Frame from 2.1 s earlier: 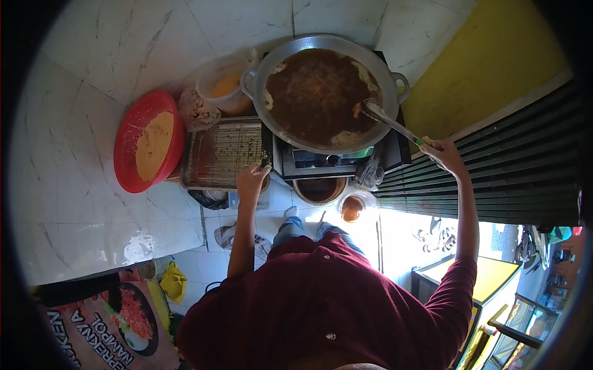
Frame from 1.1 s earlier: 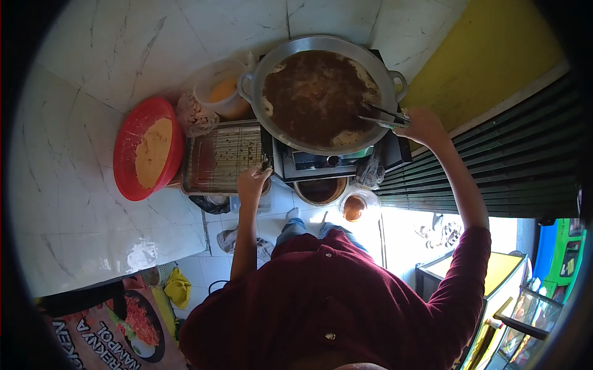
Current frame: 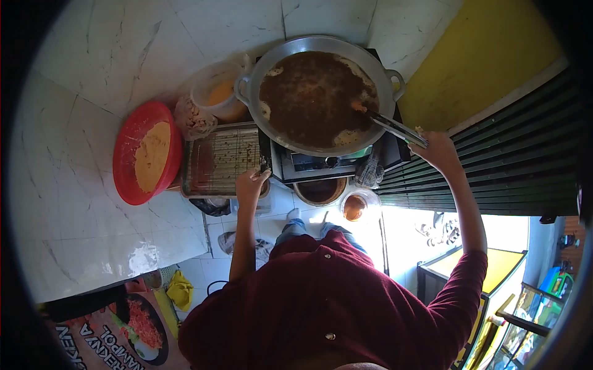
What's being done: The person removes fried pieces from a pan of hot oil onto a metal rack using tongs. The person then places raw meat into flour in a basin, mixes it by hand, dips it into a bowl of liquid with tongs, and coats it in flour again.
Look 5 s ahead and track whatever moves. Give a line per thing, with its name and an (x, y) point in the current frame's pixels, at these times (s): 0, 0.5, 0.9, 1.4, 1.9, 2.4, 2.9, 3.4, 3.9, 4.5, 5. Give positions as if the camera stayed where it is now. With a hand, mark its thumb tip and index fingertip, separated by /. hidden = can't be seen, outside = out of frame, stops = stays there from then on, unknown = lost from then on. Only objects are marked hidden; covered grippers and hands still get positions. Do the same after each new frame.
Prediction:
metal tongs with green grips: (398, 129) (397, 127) (394, 129) (387, 144) (389, 147) (389, 146) (385, 147) (285, 151) (232, 184) (238, 176) (244, 190)
small fried chicken piece: (359, 107) (350, 106) (342, 105) (338, 92) (348, 93) (348, 93) (343, 90) (238, 102) (209, 151) (227, 146) (227, 149)
left hand: (269, 173)/(264, 172) (268, 174)/(263, 174) (268, 173)/(263, 173) (269, 174)/(264, 175) (269, 175)/(264, 174) (268, 174)/(264, 175) (268, 174)/(263, 173) (224, 202)/(219, 200) (220, 213)/(214, 210) (221, 205)/(218, 203) (219, 201)/(215, 199)
right hand: (413, 145)/(422, 136) (408, 142)/(417, 133) (414, 149)/(422, 148) (408, 160)/(405, 172) (409, 166)/(405, 176) (410, 167)/(401, 172) (406, 167)/(396, 172) (325, 173)/(316, 180) (248, 190)/(248, 197) (248, 189)/(255, 198) (258, 202)/(259, 206)

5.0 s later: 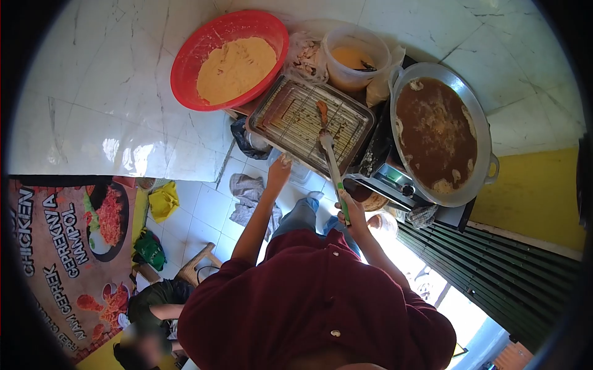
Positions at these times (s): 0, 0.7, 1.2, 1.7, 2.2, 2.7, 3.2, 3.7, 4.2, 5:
metal tongs with green grips: (335, 172) (471, 173) (468, 169) (465, 161) (469, 177) (477, 176) (464, 161) (467, 180) (476, 190) (454, 166)
fried chicken foot: hidden hidden hidden hidden (453, 157) (450, 153) (447, 150) (443, 147) (441, 160) hidden
left hand: (292, 161)/(286, 155) (358, 166)/(355, 155) (363, 167)/(360, 157) (360, 165)/(357, 154) (365, 163)/(361, 152) stops
right hand: (345, 193)/(338, 196) (471, 210)/(470, 208) (467, 184)/(476, 182) (468, 178)/(475, 180) (473, 200)/(480, 196) (479, 195)/(489, 190) (468, 183)/(474, 180) (474, 204)/(480, 198) (486, 207)/(481, 214) (461, 186)/(470, 186)

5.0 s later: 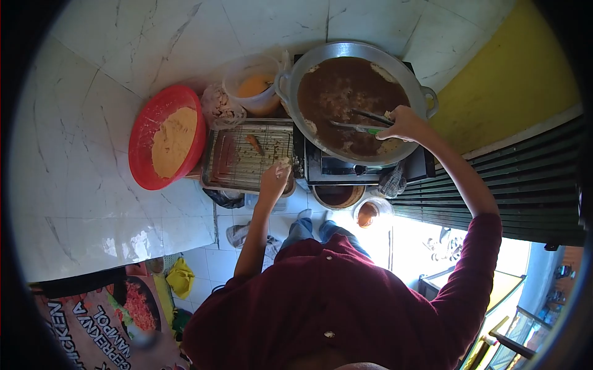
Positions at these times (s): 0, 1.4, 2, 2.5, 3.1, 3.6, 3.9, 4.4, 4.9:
metal tongs with green grips: (366, 123) (401, 140) (402, 145) (396, 133) (413, 150) (425, 160) (424, 154) (420, 153) (420, 163)
fried chicken foot: hidden (364, 133) (366, 124) (364, 128) (363, 133) (385, 137) (383, 133) (380, 128) (378, 123)
right hand: (383, 136)/(396, 131) (419, 150)/(421, 158) (418, 168)/(427, 150) (414, 148)/(425, 146) (433, 163)/(433, 167) (442, 177)/(451, 167) (444, 173)/(451, 157) (435, 171)/(441, 160) (431, 189)/(442, 179)

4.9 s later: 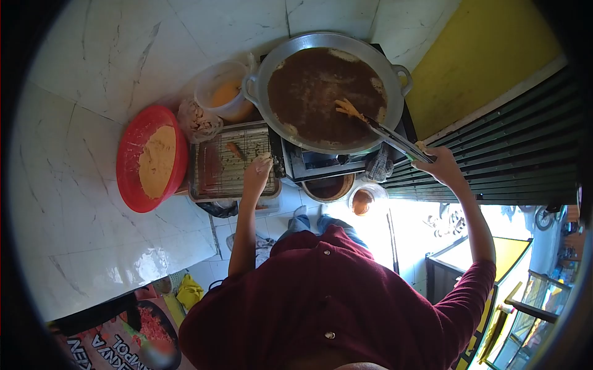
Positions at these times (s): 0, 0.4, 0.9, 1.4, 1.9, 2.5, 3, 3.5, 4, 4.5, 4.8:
metal tongs with green grips: (400, 142) (391, 140) (385, 140) (391, 145) (395, 144) (362, 133) (244, 178) (245, 179) (241, 195) (303, 114) (365, 102)
fried chicken foot: (349, 109) (343, 95) (342, 92) (355, 95) (362, 92) (321, 74) (206, 144) (225, 160) stops
left hand: (269, 162)/(268, 155) (270, 163)/(269, 157) (268, 165)/(267, 159) (272, 163)/(270, 157) (271, 163)/(269, 158) (253, 174)/(250, 167) (216, 211)/(214, 207) (215, 210)/(212, 207) (209, 208)/(207, 205) (237, 179)/(236, 172) (267, 171)/(265, 163)
right hand: (416, 168)/(426, 155) (416, 158)/(415, 164) (417, 160)/(400, 164) (401, 176)/(404, 175) (403, 174)/(408, 169) (388, 157)/(382, 165) (277, 184)/(269, 192) (267, 176)/(266, 188) (263, 194)/(254, 202) (343, 156)/(343, 145) (392, 124)/(399, 102)

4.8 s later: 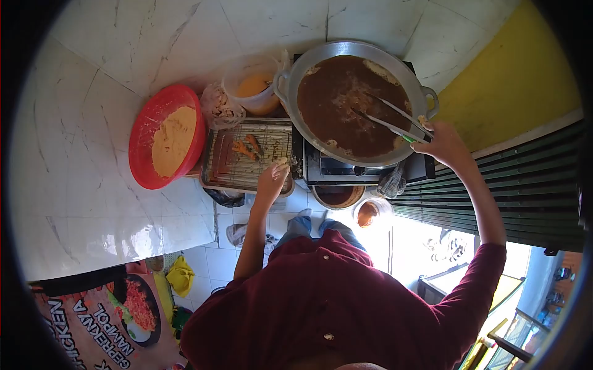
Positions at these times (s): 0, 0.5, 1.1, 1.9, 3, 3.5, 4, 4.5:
metal tongs with green grips: (394, 120) (389, 114) (359, 100) (379, 84) (393, 83) (391, 84) (405, 88) (424, 127)
fried chicken foot: hidden hidden (309, 88) hidden (356, 79) (359, 83) (361, 87) (379, 121)
right hand: (417, 146)/(427, 126) (401, 128)/(411, 121) (373, 116)/(384, 112) (389, 96)/(399, 92) (407, 89)/(414, 96) (396, 85)/(399, 91) (418, 91)/(417, 97) (439, 132)/(440, 139)

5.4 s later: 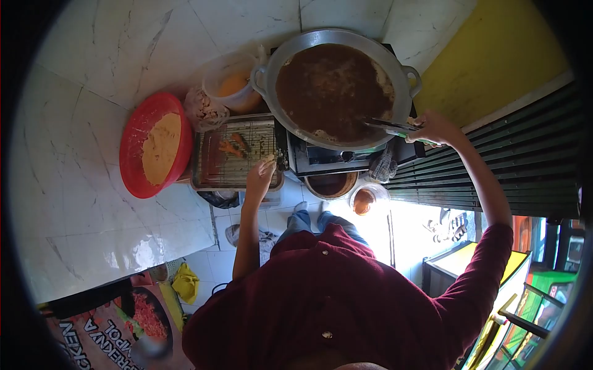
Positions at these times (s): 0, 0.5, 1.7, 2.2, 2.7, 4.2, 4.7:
metal tongs with green grips: (391, 128) (395, 138) (388, 151) (386, 151) (385, 149) (259, 172) (253, 163)
fried chicken foot: (352, 104) (348, 104) (355, 97) (354, 96) (353, 97) (213, 142) (233, 133)
right hand: (411, 140)/(416, 134) (409, 164)/(416, 151) (393, 182)/(399, 175) (391, 180)/(398, 179) (391, 182)/(396, 177) (278, 194)/(282, 195) (261, 188)/(265, 190)

